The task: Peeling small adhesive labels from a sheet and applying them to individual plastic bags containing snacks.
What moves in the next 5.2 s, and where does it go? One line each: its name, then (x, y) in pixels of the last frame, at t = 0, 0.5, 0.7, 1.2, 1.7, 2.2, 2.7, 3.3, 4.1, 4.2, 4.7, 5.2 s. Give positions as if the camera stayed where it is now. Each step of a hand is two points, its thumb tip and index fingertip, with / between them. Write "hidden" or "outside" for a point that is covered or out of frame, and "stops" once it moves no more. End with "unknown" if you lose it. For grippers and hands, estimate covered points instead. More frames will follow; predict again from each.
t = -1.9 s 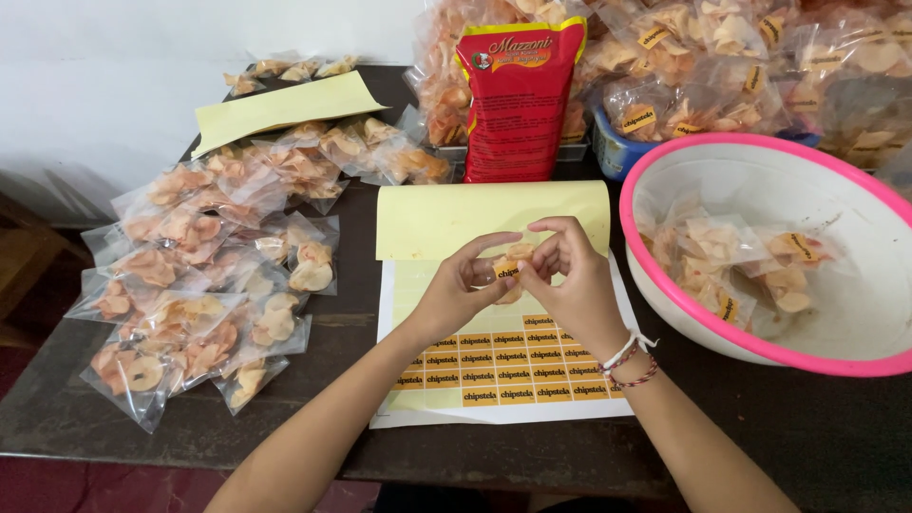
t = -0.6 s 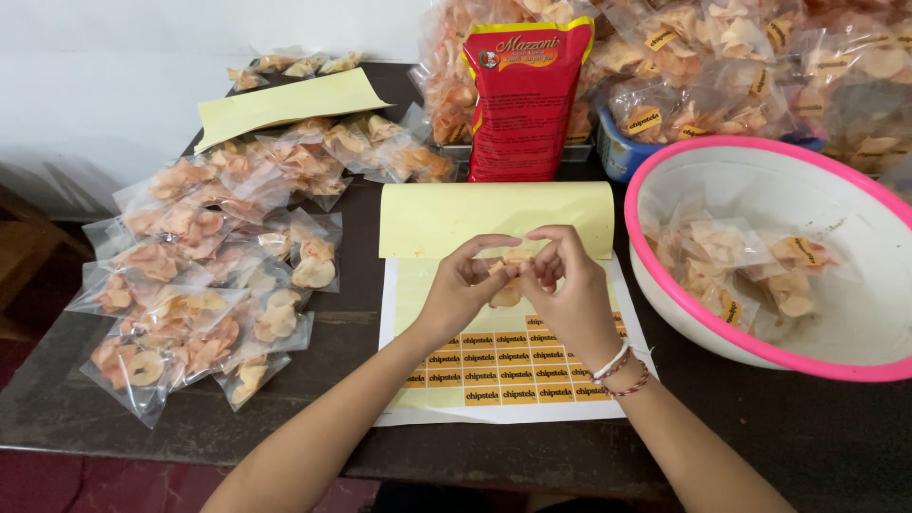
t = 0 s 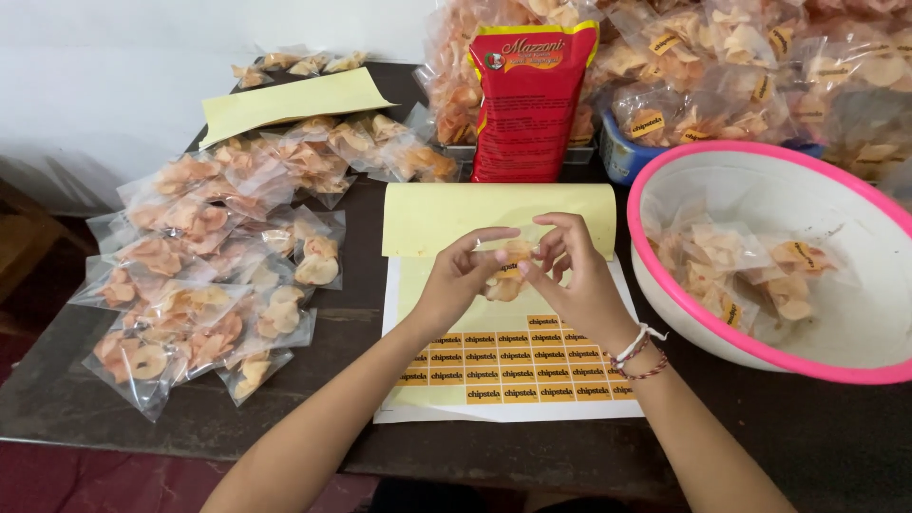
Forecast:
clear snack bag with chipstela label: (504, 271) (510, 270) (509, 270) (513, 268) (511, 267) (511, 269) (511, 267) (513, 268) (517, 266) (522, 265) (548, 221) (769, 305)
left hand: (510, 254)/(520, 229) (518, 272)/(521, 229) (514, 268)/(517, 229) (501, 248)/(521, 223) (510, 266)/(512, 230) (513, 275)/(519, 225) (503, 269)/(515, 225) (497, 270)/(511, 231) (488, 244)/(524, 226) (488, 240)/(524, 224) (481, 234)/(507, 231) (500, 254)/(515, 241)
right hand: (521, 262)/(538, 220) (524, 261)/(539, 221) (524, 263)/(537, 221) (526, 260)/(538, 216) (525, 268)/(538, 217) (525, 269)/(538, 219) (528, 266)/(538, 218) (538, 269)/(539, 225) (544, 247)/(550, 219) (548, 244)/(558, 219) (582, 226)/(575, 218) (614, 220)/(732, 190)

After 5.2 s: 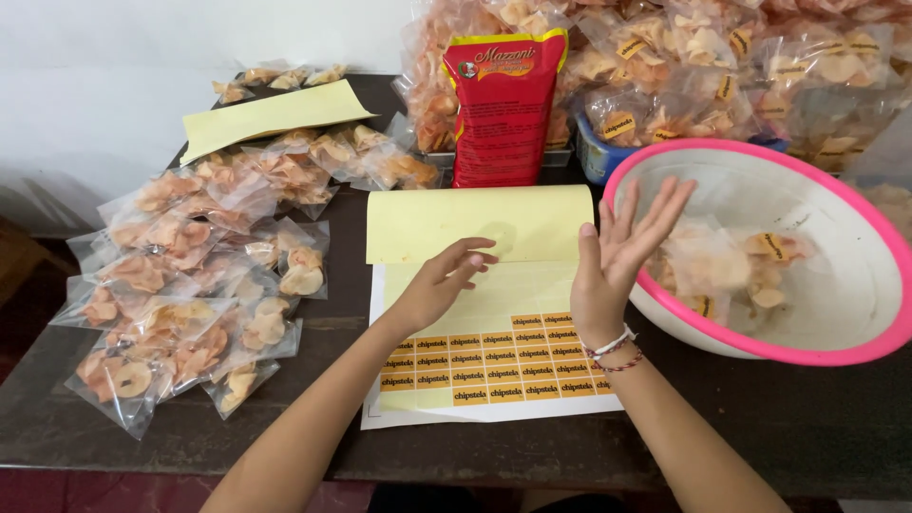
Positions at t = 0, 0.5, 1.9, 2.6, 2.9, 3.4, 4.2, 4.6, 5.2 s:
left hand: (479, 257)/(494, 244) (487, 333)/(491, 283) stops
right hand: (586, 219)/(693, 185) (515, 307)/(507, 304) (511, 313)/(506, 313) stops

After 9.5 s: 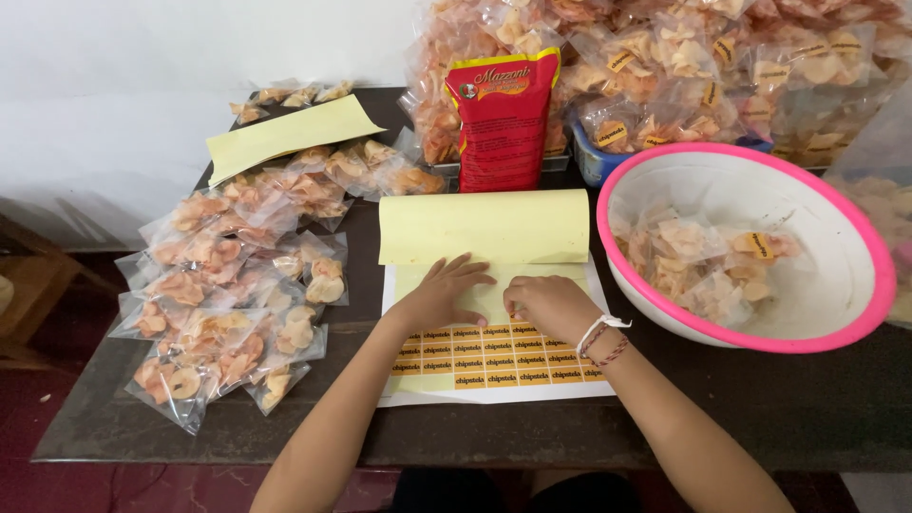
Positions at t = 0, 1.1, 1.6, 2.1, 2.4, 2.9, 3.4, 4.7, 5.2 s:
left hand: (492, 331)/(496, 284) (492, 332)/(497, 285) (493, 318)/(501, 303) (507, 319)/(507, 314) (509, 318)/(509, 313) (519, 306)/(512, 305) (500, 302)/(504, 295) (503, 303)/(504, 299) (351, 253)/(331, 247)

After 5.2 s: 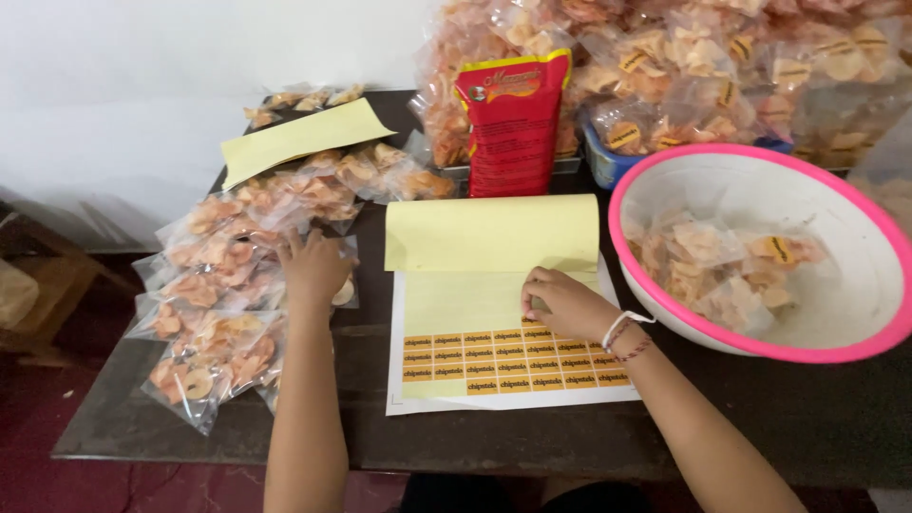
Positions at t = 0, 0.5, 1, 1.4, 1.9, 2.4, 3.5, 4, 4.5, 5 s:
clear bag of chips: (336, 278) (338, 271) (384, 217) (503, 286) (502, 284) (511, 278) (510, 285) (507, 288) (511, 288) (515, 286)
orange chipstela sticker: (533, 321) (531, 305) (518, 268) (540, 221) (547, 211) (538, 228) (522, 263) (519, 275) stops
left hand: (358, 258)/(338, 251) (355, 271)/(342, 264) (379, 221)/(386, 203) (484, 266)/(500, 245) (482, 266)/(498, 236) (536, 310)/(504, 255) (506, 278)/(501, 248) (508, 282)/(505, 248) (501, 276)/(507, 246) (499, 276)/(505, 248)
right hand: (527, 312)/(529, 316) (532, 296)/(530, 298) (531, 277)/(526, 267) (536, 243)/(530, 230) (529, 251)/(530, 238) (518, 263)/(525, 266) (528, 261)/(520, 250) (509, 279)/(505, 266) (512, 276)/(508, 265) (515, 272)/(511, 261)

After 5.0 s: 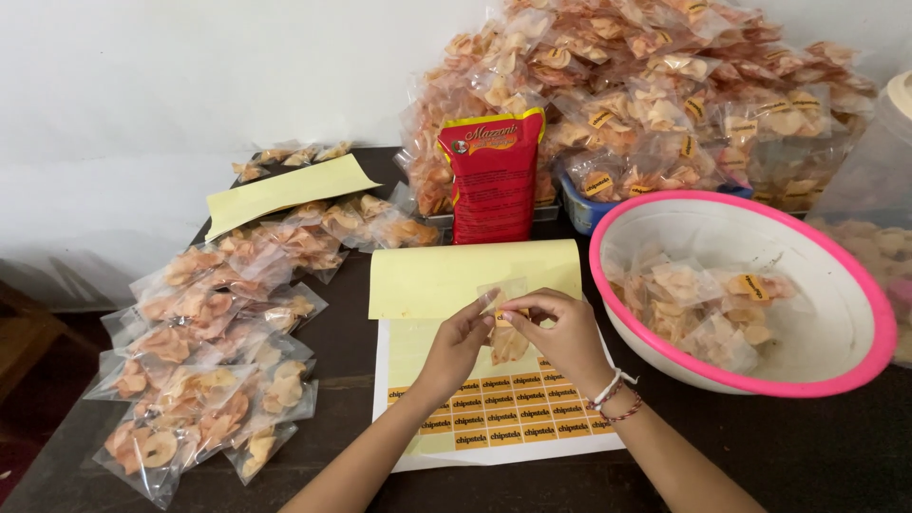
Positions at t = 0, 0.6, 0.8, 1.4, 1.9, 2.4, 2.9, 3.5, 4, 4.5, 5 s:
clear bag of chips: (506, 326) (505, 328) (506, 326) (506, 323) (511, 321) (515, 318) (511, 313) (518, 312) (515, 312) stops
right hand: (505, 313)/(501, 302) (507, 313)/(501, 302) (509, 313)/(503, 302) (507, 314)/(506, 303) (504, 313)/(511, 298) (507, 318)/(519, 295) (503, 316)/(515, 290) (508, 319)/(519, 286) (512, 315)/(526, 279) (507, 320)/(518, 277) (505, 317)/(519, 276)

